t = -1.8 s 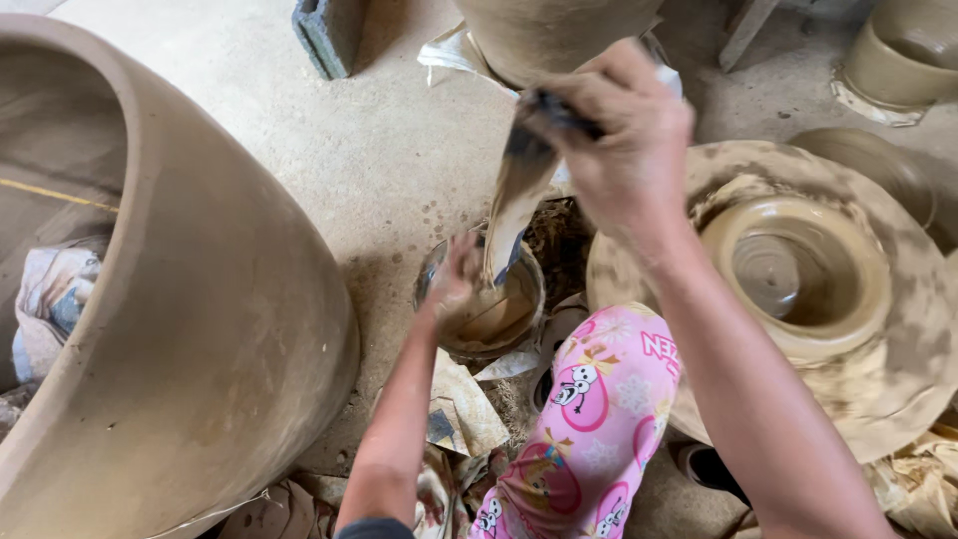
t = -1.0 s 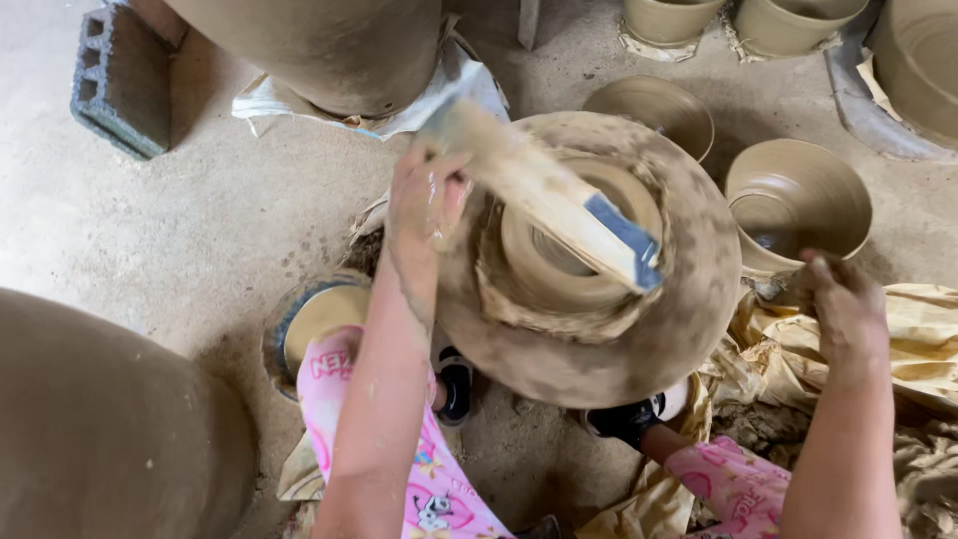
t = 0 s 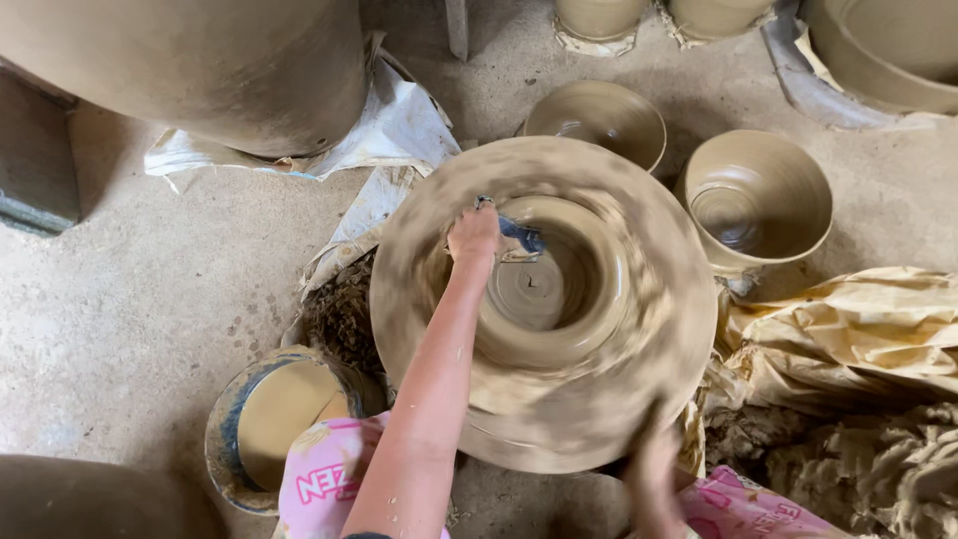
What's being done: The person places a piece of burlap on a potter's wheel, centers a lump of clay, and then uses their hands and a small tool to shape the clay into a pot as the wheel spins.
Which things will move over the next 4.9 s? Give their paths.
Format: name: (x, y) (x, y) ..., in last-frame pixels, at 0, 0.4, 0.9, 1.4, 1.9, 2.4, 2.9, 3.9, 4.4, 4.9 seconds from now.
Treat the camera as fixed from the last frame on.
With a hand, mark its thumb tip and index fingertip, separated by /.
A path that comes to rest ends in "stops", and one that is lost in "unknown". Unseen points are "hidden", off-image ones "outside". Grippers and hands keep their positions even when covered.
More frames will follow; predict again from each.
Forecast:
clay-soaked blue cloth: (512, 235) (507, 233) (505, 232) (504, 229) (504, 232) (501, 229) (502, 230) (500, 225) stops
round potter's wheel: (543, 307) (540, 306) (540, 302) (539, 300) (544, 305) (536, 300) (540, 300) (535, 296) (533, 299) (528, 291)
left hand: (492, 226)/(488, 214) (488, 232)/(483, 215) (483, 228)/(478, 219) (487, 241)/(475, 219) (483, 232)/(477, 221) (486, 239)/(474, 223) (488, 241)/(473, 219) (479, 215)/(476, 214) stops
right hand: (635, 386)/(627, 417) (659, 271)/(659, 253) (546, 462)/(533, 461) (686, 297)/(681, 304) (680, 242)/(684, 223) (550, 482)/(526, 462) (689, 316)/(684, 328) (547, 468)/(538, 473) (699, 225)/(712, 230) (591, 403)/(569, 391)

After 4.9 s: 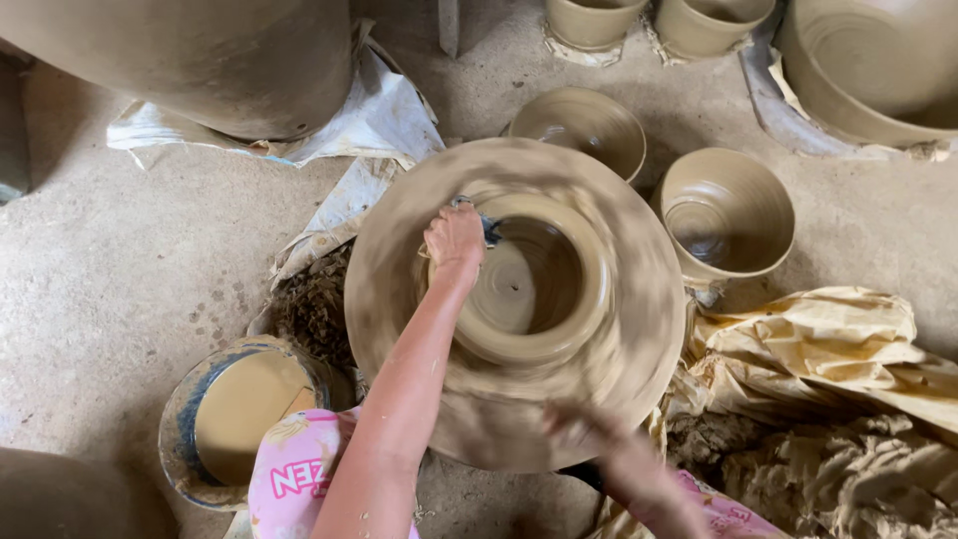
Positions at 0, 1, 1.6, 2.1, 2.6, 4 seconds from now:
clay-soaked blue cloth: (484, 229) (481, 222) (481, 217) (478, 209) (481, 209) (472, 203)
left hand: (465, 218)/(461, 215) (464, 214)/(458, 211) (465, 205)/(454, 206) (455, 193)/(446, 202) stops
right hand: (570, 423)/(548, 409) (669, 249)/(675, 246) (549, 458)/(533, 445) (640, 347)/(633, 353) (657, 253)/(655, 240) (514, 488)/(500, 480)

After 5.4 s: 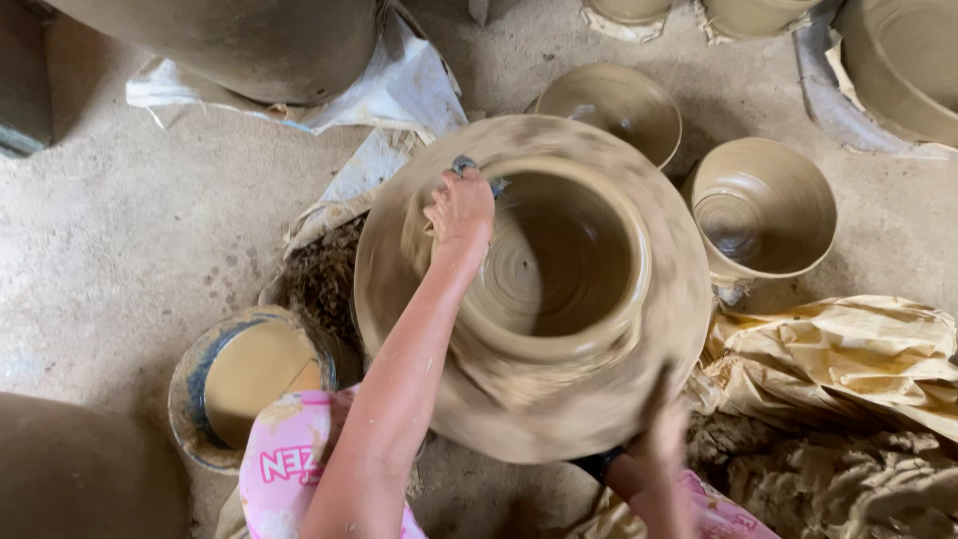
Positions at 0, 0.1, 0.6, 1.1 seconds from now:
right hand: (675, 355)/(663, 377) (579, 425)/(571, 435) (741, 251)/(717, 250) (547, 444)/(544, 449)

